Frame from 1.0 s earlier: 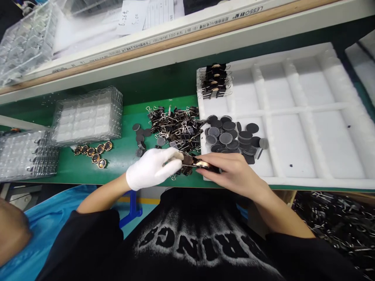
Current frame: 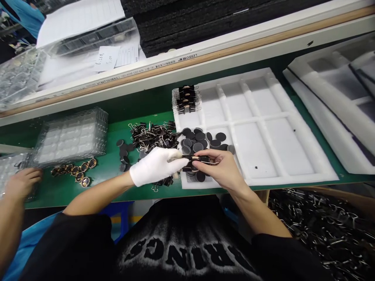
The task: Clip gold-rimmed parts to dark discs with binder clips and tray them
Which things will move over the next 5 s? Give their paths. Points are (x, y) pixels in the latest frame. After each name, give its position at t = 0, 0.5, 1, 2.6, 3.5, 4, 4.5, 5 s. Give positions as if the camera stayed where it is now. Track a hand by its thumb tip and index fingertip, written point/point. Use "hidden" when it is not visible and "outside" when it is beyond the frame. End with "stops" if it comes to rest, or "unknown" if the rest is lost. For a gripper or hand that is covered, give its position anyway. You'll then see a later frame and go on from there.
gold-rimmed part clipped to dark disc: (195, 160) (189, 109) (189, 114) (181, 119) stops
gold-rimmed part: (86, 182) (86, 182) (86, 182) (86, 182) (106, 190) (109, 185) (114, 181) (113, 182)
dark disc: hidden hidden hidden (215, 146) (187, 168) (166, 184) (145, 190) (145, 191)
left hand: (187, 160)/(181, 169) (185, 115)/(180, 112) (183, 117)/(179, 114) unknown
right hand: (192, 162)/(193, 154) (203, 116)/(208, 99) (200, 115)/(198, 114) (213, 152)/(215, 146) unknown

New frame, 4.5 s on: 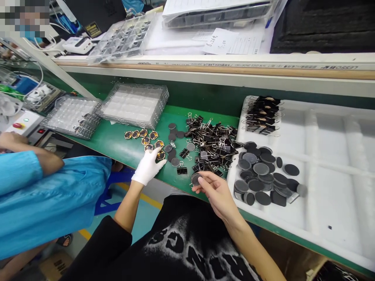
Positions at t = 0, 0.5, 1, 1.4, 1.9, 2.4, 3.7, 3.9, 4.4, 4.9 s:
gold-rimmed part: (161, 155) (160, 156) (186, 175) (205, 185) (205, 174) (212, 190) (223, 177) (228, 176) (222, 178) (220, 186)
dark disc: (196, 180) (195, 180) (186, 175) (206, 186) (206, 177) (215, 190) (224, 179) (228, 177) (222, 179) (221, 188)
black binder clip: (182, 170) (182, 170) (183, 170) (184, 170) (198, 169) (207, 179) (213, 181) (218, 177) (217, 190) (221, 199)
black binder clip: hidden hidden hidden hidden hidden hidden hidden hidden (193, 162) (202, 176)
left hand: (164, 160)/(160, 148) (163, 158)/(161, 150) (179, 169)/(186, 165) (183, 166)/(180, 165) (198, 165)/(196, 174) (204, 187)/(192, 180) (204, 184)/(192, 185) (198, 165)/(189, 165) (192, 155)/(181, 166) (204, 182)/(191, 179)
right hand: (197, 177)/(195, 174) (196, 178)/(193, 177) (188, 177)/(195, 170) (207, 184)/(205, 182) (209, 178)/(206, 173) (212, 191)/(208, 186) (223, 179)/(219, 175) (229, 175)/(227, 173) (222, 179)/(213, 172) (219, 189)/(211, 184)

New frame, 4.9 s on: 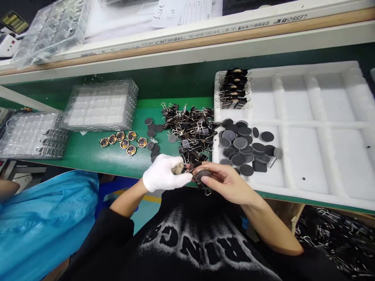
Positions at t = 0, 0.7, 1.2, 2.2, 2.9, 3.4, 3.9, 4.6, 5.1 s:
gold-rimmed part: (202, 173) (211, 170) (211, 171) (246, 107) (233, 109) stops
dark disc: (203, 176) (211, 171) (211, 172) (247, 108) (233, 110) hidden hidden hidden hidden
black binder clip: (205, 187) (221, 171) (221, 171) (258, 108) (241, 110) stops
black binder clip: (185, 167) (197, 171) (199, 172) (236, 105) (226, 108) stops
gold-rimmed part: (131, 150) (131, 150) (131, 150) (131, 150) (131, 150) (131, 150) (131, 150) (150, 155) (193, 161)
dark disc: hidden hidden hidden hidden hidden (265, 135) (260, 126) (192, 163) (193, 164)
left hand: (187, 174)/(174, 174) (187, 174)/(174, 175) (192, 173)/(178, 176) (237, 112)/(233, 105) (227, 111)/(220, 106) (162, 102)/(164, 100) (138, 155)/(130, 153) (147, 151)/(150, 149) (193, 167)/(196, 150)
right hand: (201, 177)/(192, 175) (205, 176)/(204, 176) (205, 180)/(205, 178) (261, 111)/(256, 103) (245, 111)/(243, 107) (258, 138)/(250, 129) (267, 129)/(260, 120) (195, 161)/(191, 159) (197, 165)/(197, 152)

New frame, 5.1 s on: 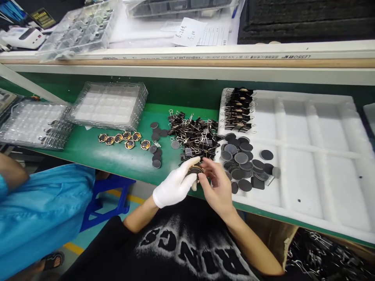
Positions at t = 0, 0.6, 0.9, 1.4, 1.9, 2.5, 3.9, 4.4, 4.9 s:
gold-rimmed part: (196, 170) (218, 167) (217, 161) (217, 165) (228, 154) (234, 153) (213, 171) (216, 176) (268, 152)
dark disc: (195, 173) (218, 169) (216, 163) (215, 167) (225, 156) (232, 156) (211, 173) (213, 178) (252, 152)
black binder clip: hidden (187, 127) (203, 147) (203, 162) (214, 160) (229, 160) (224, 176) (226, 179) (293, 157)
black binder clip: hidden hidden hidden hidden hidden (185, 137) (198, 173) (201, 176) (258, 148)
left hand: (195, 176)/(199, 160) (190, 125)/(182, 128) (196, 141)/(191, 152) (200, 165)/(185, 166) (204, 166)/(193, 174) (187, 137)/(177, 145) (187, 168)/(173, 171) (190, 177)/(179, 175) (247, 145)/(236, 149)
right hand: (199, 174)/(201, 162) (219, 167)/(215, 168) (219, 162)/(211, 157) (216, 166)/(211, 162) (227, 154)/(223, 156) (235, 153)/(228, 153) (203, 178)/(203, 175) (203, 183)/(203, 183) (268, 151)/(293, 128)

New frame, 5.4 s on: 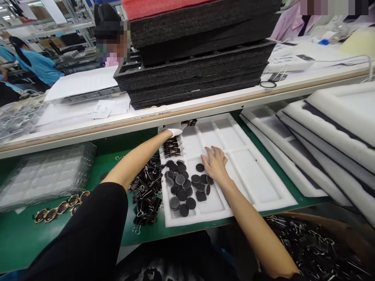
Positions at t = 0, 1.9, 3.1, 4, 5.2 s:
black binder clip: (193, 123) (186, 128) stops
gold-rimmed part: hidden (70, 221) (124, 225) (128, 211) (146, 201)
dark disc: hidden hidden (133, 222) (136, 210) (151, 203)
black binder clip: hidden hidden hidden (132, 199) (144, 209)
left hand: (190, 124)/(183, 124) (84, 213)/(79, 209) (133, 225)/(127, 198) (128, 194)/(127, 205) (138, 216)/(122, 229)

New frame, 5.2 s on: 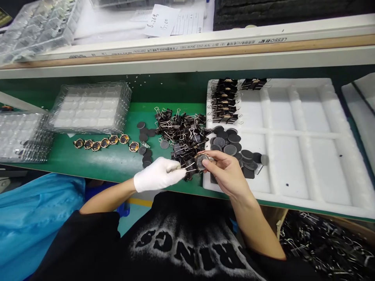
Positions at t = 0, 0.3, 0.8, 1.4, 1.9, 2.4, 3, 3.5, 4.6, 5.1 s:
gold-rimmed part: (204, 160) (202, 160) (211, 159) (199, 166) (192, 169) (202, 177) (208, 175) (210, 170) (230, 163) (273, 135)
dark disc: (203, 162) (200, 161) (212, 160) (201, 168) (193, 171) (202, 180) (209, 178) (210, 172) (230, 165) (273, 136)
black binder clip: (192, 166) (191, 166) (206, 165) (200, 177) (206, 178) (214, 181) (219, 178) (221, 172) hidden (286, 137)
black binder clip: hidden hidden hidden (168, 127) (183, 159) (189, 166) (192, 171) (197, 171) (218, 159) (262, 133)
left hand: (185, 170)/(169, 177) (185, 171)/(168, 176) (168, 135)/(165, 129) (161, 134)/(167, 126) (177, 158)/(175, 160) (186, 177)/(177, 168) (188, 168)/(178, 169) (187, 166)/(175, 173) (218, 146)/(210, 164) (263, 137)/(250, 141)
right hand: (202, 160)/(201, 154) (200, 161)/(199, 154) (215, 153)/(210, 155) (202, 160)/(197, 157) (186, 173)/(187, 165) (192, 183)/(193, 175) (199, 178)/(201, 172) (203, 174)/(202, 173) (231, 167)/(224, 167) (278, 139)/(269, 131)

